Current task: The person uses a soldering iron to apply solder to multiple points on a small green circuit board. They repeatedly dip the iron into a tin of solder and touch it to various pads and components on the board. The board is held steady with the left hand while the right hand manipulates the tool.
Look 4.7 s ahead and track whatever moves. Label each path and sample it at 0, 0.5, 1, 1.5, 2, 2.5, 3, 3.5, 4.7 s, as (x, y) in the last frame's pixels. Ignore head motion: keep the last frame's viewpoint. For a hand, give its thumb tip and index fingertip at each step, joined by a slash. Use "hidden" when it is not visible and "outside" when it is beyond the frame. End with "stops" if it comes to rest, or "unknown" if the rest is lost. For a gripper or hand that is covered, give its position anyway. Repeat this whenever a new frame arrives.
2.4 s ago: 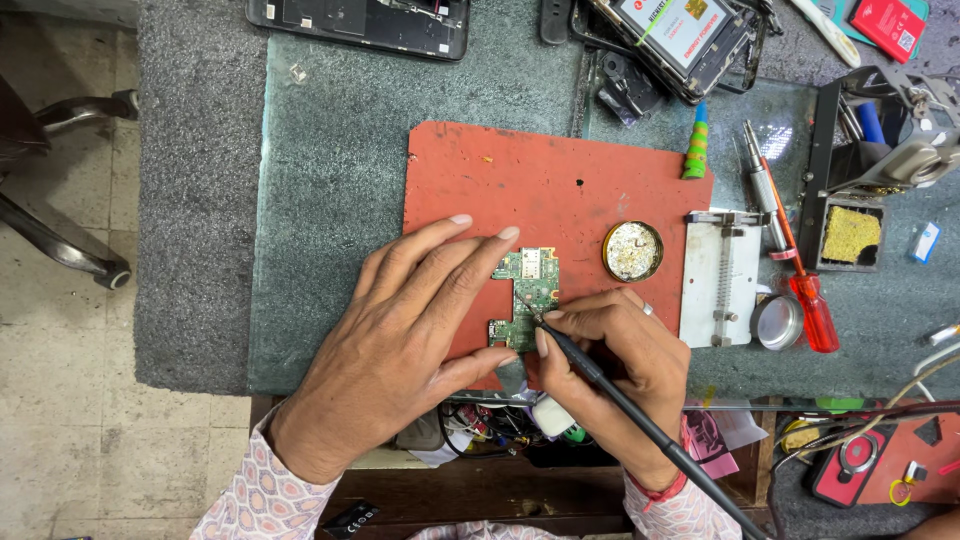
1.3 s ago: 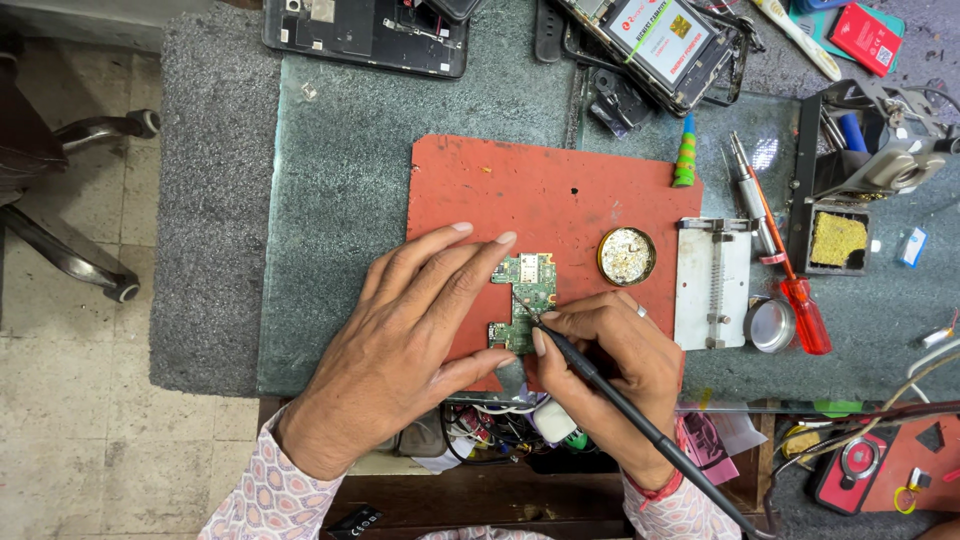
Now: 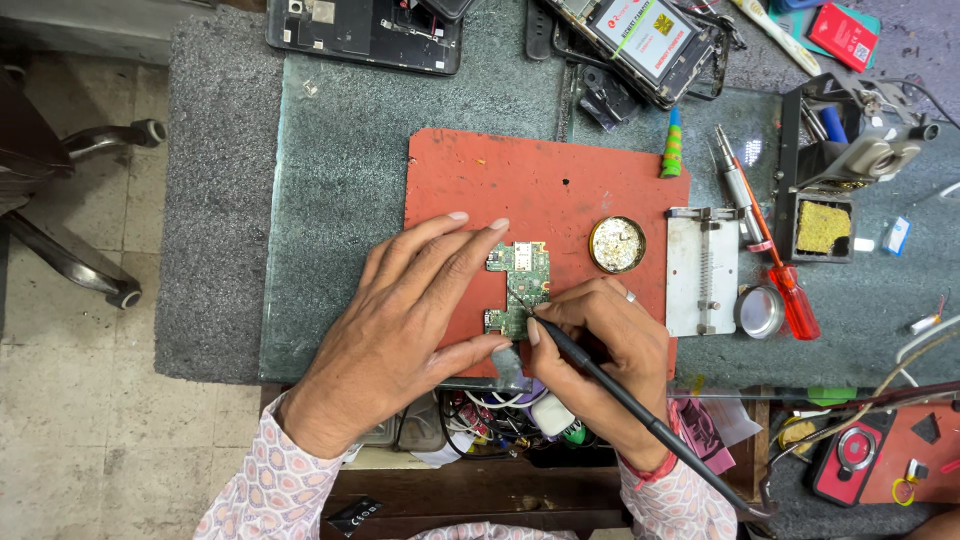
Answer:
black soldering iron: (624, 399) (626, 370) (629, 356) (704, 305) (702, 307) (695, 306) (702, 315) (678, 320) (666, 353)
small green circuit board: (523, 287) (528, 260) (532, 248) (529, 265) (532, 261) (526, 263) (529, 226) (529, 245) (533, 278)
left hand: (512, 351)/(504, 216) (505, 323)/(504, 195) (508, 310)/(512, 184) (487, 255)/(529, 182) (522, 287)/(555, 197) (523, 305)/(560, 204) (536, 175)/(550, 115) (548, 204)/(570, 154) (545, 247)/(564, 186)
right hand: (533, 325)/(549, 318) (538, 305)/(555, 306) (545, 290)/(558, 288) (633, 242)/(641, 235) (637, 228)/(651, 222) (633, 228)/(645, 227) (634, 230)/(650, 227) (575, 263)/(584, 259) (573, 295)/(580, 278)

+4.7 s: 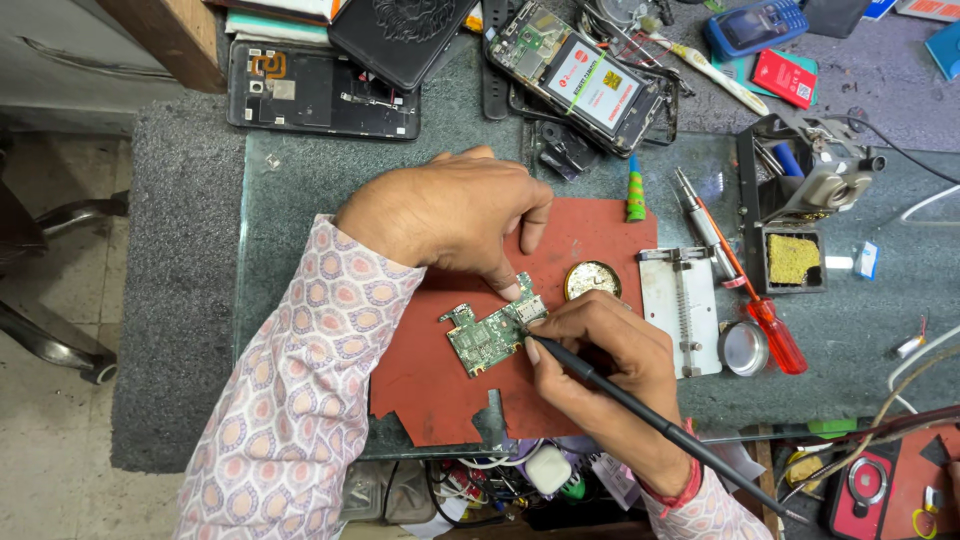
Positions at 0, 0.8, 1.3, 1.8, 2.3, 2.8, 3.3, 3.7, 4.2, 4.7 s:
black soldering iron: (630, 402) (640, 411) (638, 408) (638, 405) (646, 409) (639, 404) (641, 404) (660, 402) (695, 384) (680, 394)
right hand: (535, 349)/(540, 332) (542, 349)/(548, 335) (544, 348)/(548, 333) (542, 345)/(551, 333) (554, 346)/(565, 338) (547, 343)/(553, 332) (548, 346)/(557, 337) (572, 343)/(583, 332) (612, 309)/(624, 304) (602, 317)/(610, 299)

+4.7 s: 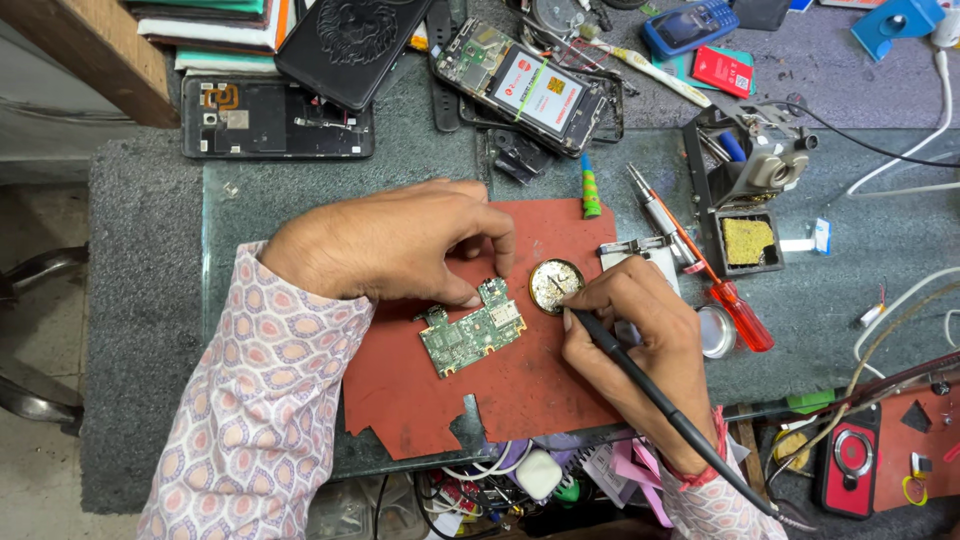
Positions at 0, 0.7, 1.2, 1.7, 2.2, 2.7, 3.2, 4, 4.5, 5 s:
black soldering iron: (651, 390) (653, 383) (633, 391) (633, 409) (611, 415) stops
small green circuit board: (471, 333) (478, 331) (502, 326) (503, 333) stops
left hand: (465, 306)/(493, 270) (458, 308)/(461, 264) (495, 279)/(478, 252) (489, 291)/(470, 267) (485, 301)/(481, 265) (491, 301)/(484, 266) stops
right hand: (571, 322)/(576, 304) (571, 308)/(581, 306) (564, 317)/(575, 307) (545, 352)/(554, 331) (534, 361)/(543, 349) stops

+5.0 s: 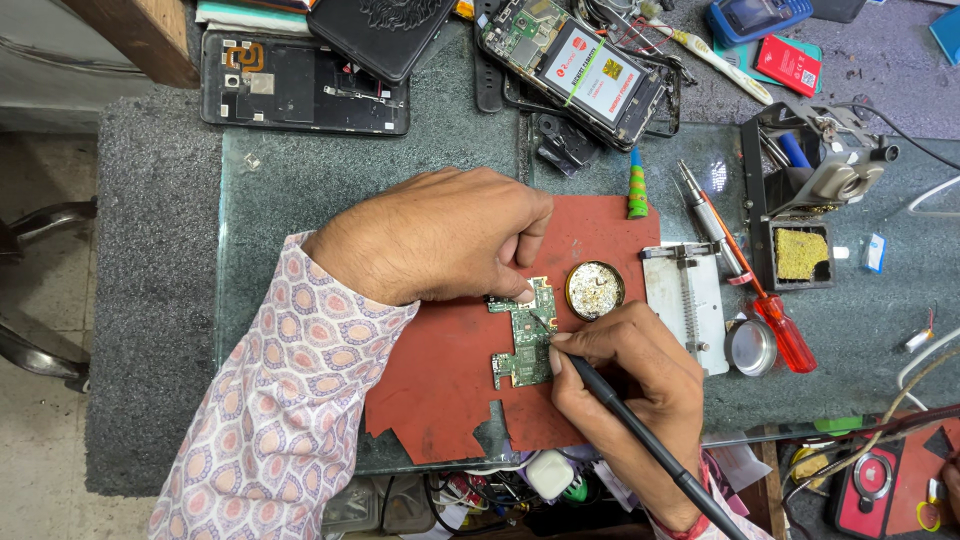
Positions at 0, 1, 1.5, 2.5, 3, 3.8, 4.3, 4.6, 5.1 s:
black soldering iron: (631, 423) (637, 424) (724, 389) (671, 395) (667, 367) (678, 343) (671, 371) (668, 399) (575, 441)
small green circuit board: (530, 333) (530, 333) (529, 324) (516, 324) (508, 299) (498, 254) (503, 279) (497, 278) (501, 292)
left hand: (516, 288)/(512, 255) (514, 288)/(510, 254) (500, 302)/(546, 274) (482, 312)/(519, 263) (485, 291)/(506, 246) (489, 271)/(452, 221) (489, 265)/(460, 255) (484, 258)/(474, 242) (484, 276)/(464, 271)
right hand: (555, 359)/(565, 347) (559, 357)/(572, 349) (638, 300)/(647, 299) (596, 305)/(606, 292) (589, 278)/(602, 276) (589, 261)/(598, 250) (599, 282)/(605, 257) (595, 317)/(604, 288) (530, 376)/(545, 366)

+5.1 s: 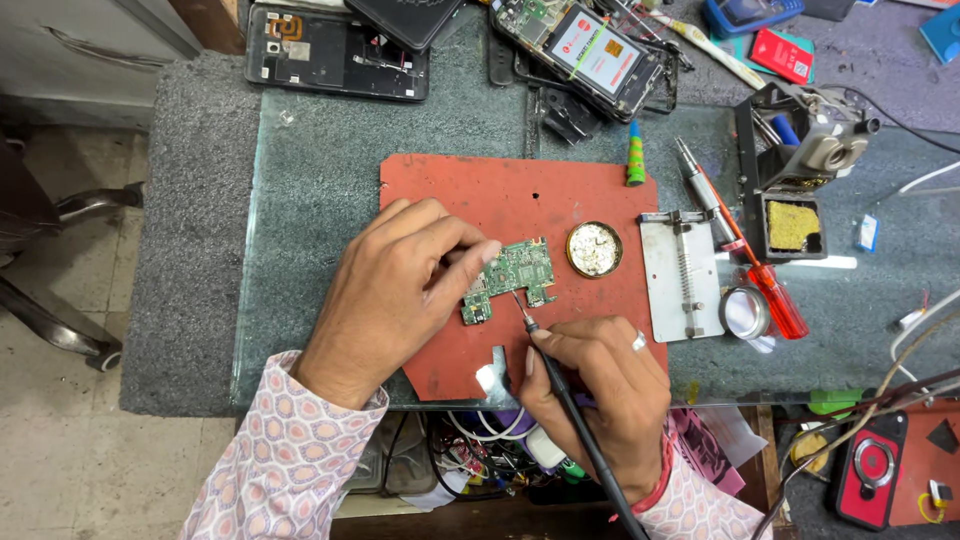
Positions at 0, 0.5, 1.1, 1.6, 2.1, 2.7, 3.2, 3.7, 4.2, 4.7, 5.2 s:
left hand: (491, 256)/(472, 252) (499, 275)/(477, 270) stops

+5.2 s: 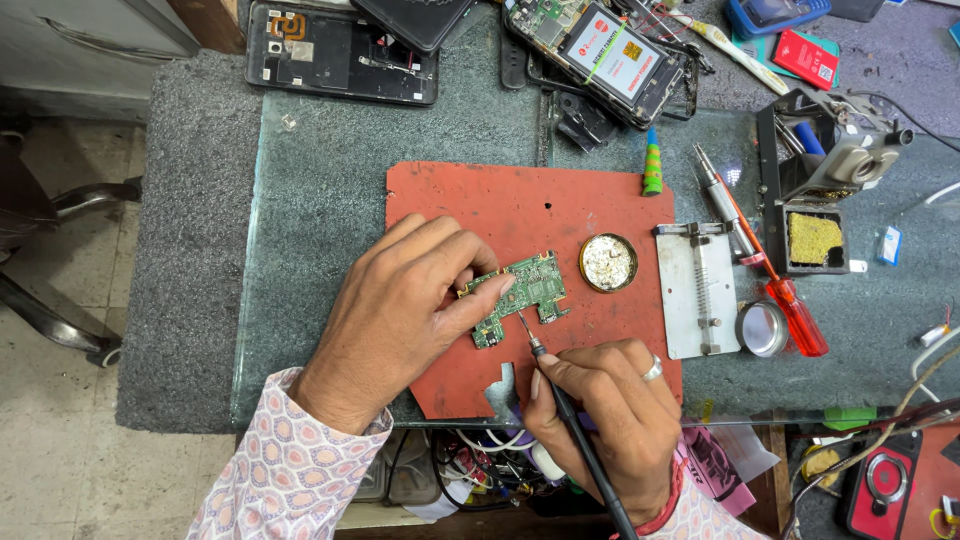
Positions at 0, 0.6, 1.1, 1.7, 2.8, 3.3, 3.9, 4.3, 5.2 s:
black soldering iron: (576, 429) (577, 429) (690, 422) (666, 405) (647, 437) (687, 424) (687, 420) (644, 421) (611, 436)
small green circuit board: (516, 288) (514, 288) (517, 290) (512, 296) (510, 308) (525, 312) (477, 331) (497, 323) (526, 311)
left hand: (507, 292)/(480, 282) (507, 289)/(480, 280) (505, 285)/(483, 280) (497, 286)/(483, 278) (493, 332)/(493, 280) (459, 383)/(528, 292) (483, 296)/(488, 268) (455, 312)/(451, 300) (481, 318)/(492, 284)
right hand: (533, 375)/(549, 365) (534, 372)/(550, 362) (613, 337)/(618, 320) (585, 347)/(599, 332) (565, 361)/(577, 345) (627, 334)/(641, 324) (622, 325)/(636, 318) (571, 341)/(583, 329) (529, 363)/(541, 343)

